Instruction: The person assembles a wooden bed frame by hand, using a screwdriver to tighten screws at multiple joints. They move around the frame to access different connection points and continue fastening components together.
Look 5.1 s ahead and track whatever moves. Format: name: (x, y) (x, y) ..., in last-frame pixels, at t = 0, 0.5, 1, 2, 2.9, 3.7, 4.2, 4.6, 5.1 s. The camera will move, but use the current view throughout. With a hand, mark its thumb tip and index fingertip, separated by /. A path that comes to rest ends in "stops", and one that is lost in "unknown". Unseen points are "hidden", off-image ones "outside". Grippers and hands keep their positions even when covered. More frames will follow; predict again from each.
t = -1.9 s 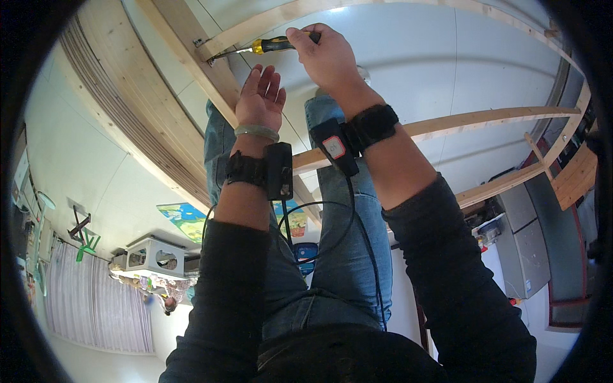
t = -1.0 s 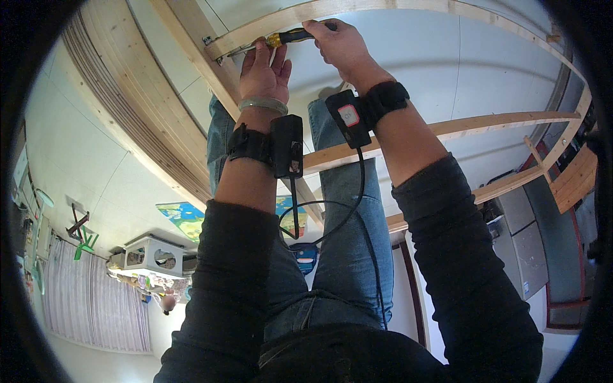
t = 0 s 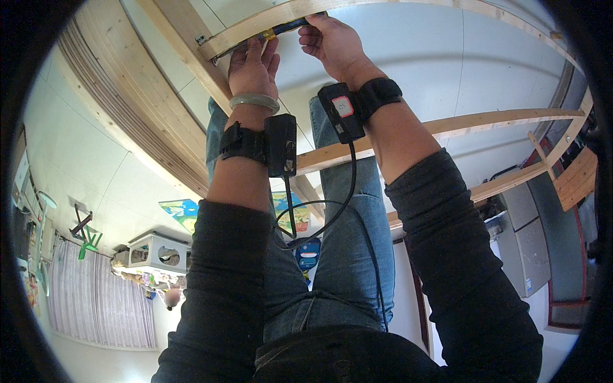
left hand: (253, 38)/(254, 34) (254, 37)/(257, 37) (253, 37)/(257, 36) (255, 37)/(254, 35) (266, 33)/(274, 35) (278, 34)/(286, 35) (280, 34)/(286, 31) (279, 34)/(280, 27) (285, 33)/(282, 23)
right hand: (311, 16)/(303, 22) (311, 16)/(304, 25) (311, 14)/(304, 25) (311, 11)/(303, 24) (306, 32)/(318, 19) (301, 40)/(311, 22) (305, 30)/(315, 23) (298, 26)/(318, 28) (297, 21)/(308, 32)

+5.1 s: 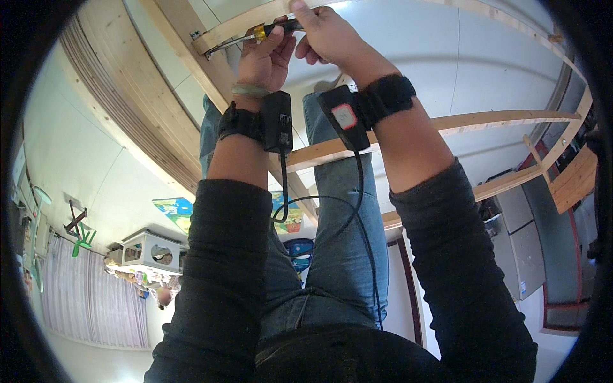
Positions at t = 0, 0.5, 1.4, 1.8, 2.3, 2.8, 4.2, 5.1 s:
yellow and black screwdriver: (265, 31) (266, 34) (266, 26) (266, 26) (258, 39) (277, 41) (265, 26) (264, 26)
left hand: (279, 30)/(275, 20) (280, 28)/(284, 30) (267, 27)/(264, 27) (260, 30)/(259, 26) (267, 39)/(261, 24) (276, 38)/(275, 38) (248, 31)/(255, 27) (268, 25)/(265, 25)
right hand: (290, 18)/(301, 30) (292, 33)/(304, 22) (320, 14)/(315, 7) (304, 14)/(306, 16) (276, 28)/(281, 18) (302, 24)/(305, 32) (315, 13)/(322, 10) (320, 11)/(318, 11)

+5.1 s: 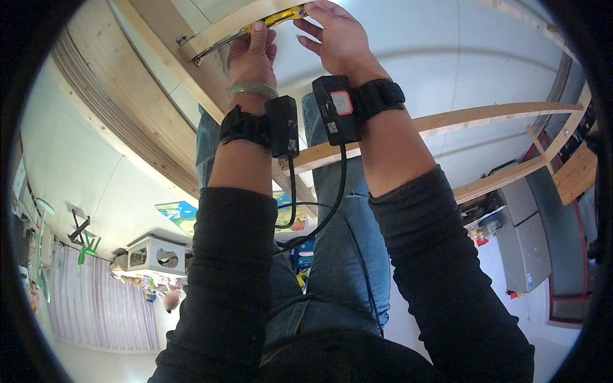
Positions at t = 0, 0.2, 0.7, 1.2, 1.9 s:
right hand: (312, 6)/(310, 7) (308, 8)/(310, 8) (300, 11)/(300, 14) (292, 7)/(283, 12) (288, 21)/(296, 28)

